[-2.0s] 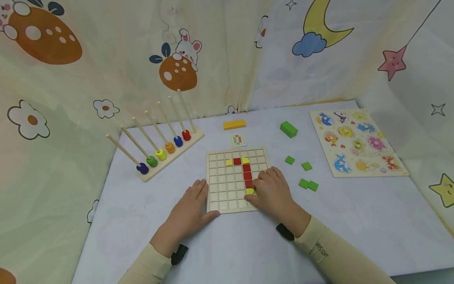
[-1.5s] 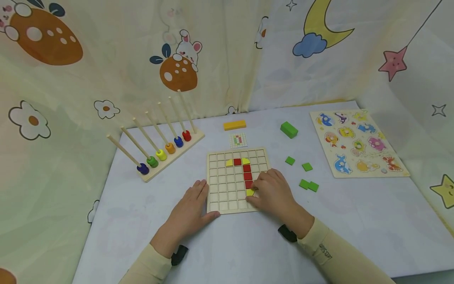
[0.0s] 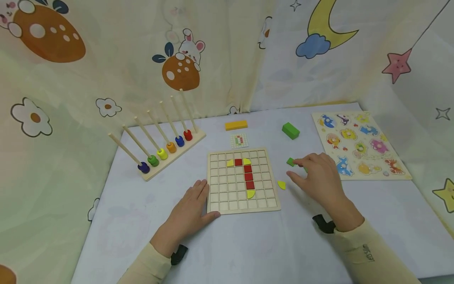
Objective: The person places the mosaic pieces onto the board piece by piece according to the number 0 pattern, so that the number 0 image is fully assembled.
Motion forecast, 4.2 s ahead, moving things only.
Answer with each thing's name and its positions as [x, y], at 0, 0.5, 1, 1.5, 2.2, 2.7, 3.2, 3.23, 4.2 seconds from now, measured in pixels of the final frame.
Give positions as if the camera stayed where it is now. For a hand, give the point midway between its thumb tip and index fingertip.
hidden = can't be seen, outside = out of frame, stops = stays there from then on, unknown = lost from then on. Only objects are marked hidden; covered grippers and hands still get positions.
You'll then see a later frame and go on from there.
green square tile: [314, 188] [314, 188] [314, 188] [315, 187] [315, 187] [315, 180] [295, 178] [293, 177] [254, 183]
right hand: [294, 170] [312, 172] [317, 184] [317, 191] [318, 191] [319, 184] [299, 181] [297, 181] [256, 185]

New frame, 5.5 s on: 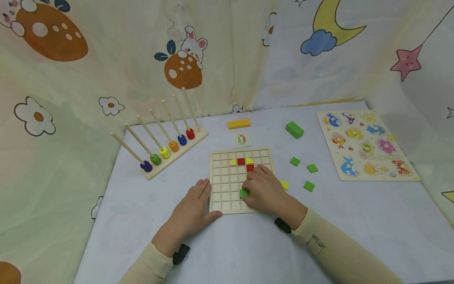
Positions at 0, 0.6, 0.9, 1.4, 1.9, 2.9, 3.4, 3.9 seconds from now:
right hand: [246, 196] [246, 196] [246, 196] [247, 193] [256, 187] [286, 174] [290, 184] [289, 188]

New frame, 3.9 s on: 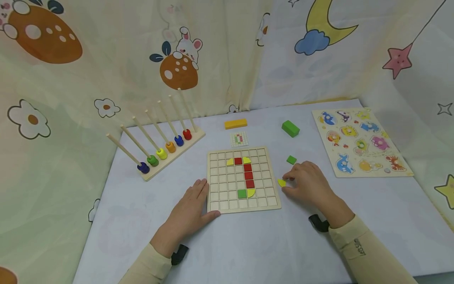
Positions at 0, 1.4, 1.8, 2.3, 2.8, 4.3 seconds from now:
yellow quarter-circle tile: [282, 183] [277, 178] [257, 178] [240, 184] [233, 189] [232, 193]
right hand: [286, 186] [281, 181] [260, 181] [242, 187] [236, 192] [236, 196]

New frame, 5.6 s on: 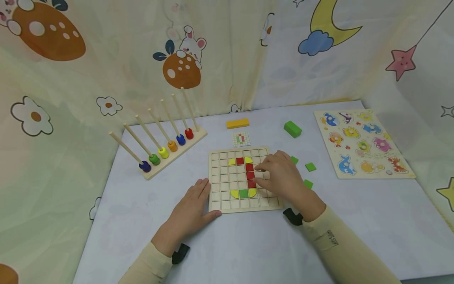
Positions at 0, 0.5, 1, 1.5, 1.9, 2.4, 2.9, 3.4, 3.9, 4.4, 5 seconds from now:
green square tile: [294, 160] [294, 160] [294, 160] [292, 160] [293, 160] [293, 160] [291, 160] [280, 158] [259, 158] [240, 161] [232, 165]
right hand: [257, 177] [284, 160] [295, 158] [297, 160] [297, 163] [296, 163] [294, 162] [284, 160] [262, 160] [243, 164] [235, 168]

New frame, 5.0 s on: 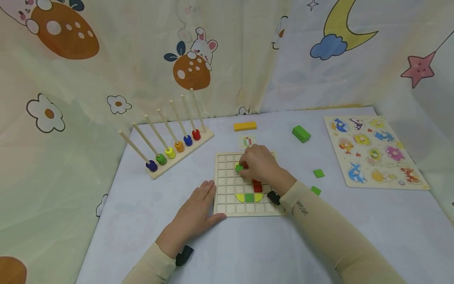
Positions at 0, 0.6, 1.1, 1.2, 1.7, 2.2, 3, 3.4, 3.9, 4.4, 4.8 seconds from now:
right hand: [241, 171] [241, 173] [241, 172] [241, 172] [242, 171] [249, 165] [277, 153] [292, 154] [309, 159] [319, 168] [322, 173]

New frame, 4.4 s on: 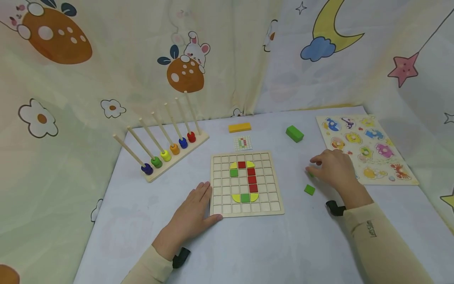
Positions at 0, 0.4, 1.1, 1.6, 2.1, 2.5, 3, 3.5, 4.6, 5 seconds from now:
green square tile: [311, 172] [312, 170] [312, 171] [310, 171] [301, 165] [287, 162] [267, 164] [252, 165] [235, 178] [234, 179]
right hand: [312, 166] [315, 172] [317, 175] [315, 174] [305, 169] [292, 165] [271, 166] [255, 168] [237, 180] [238, 182]

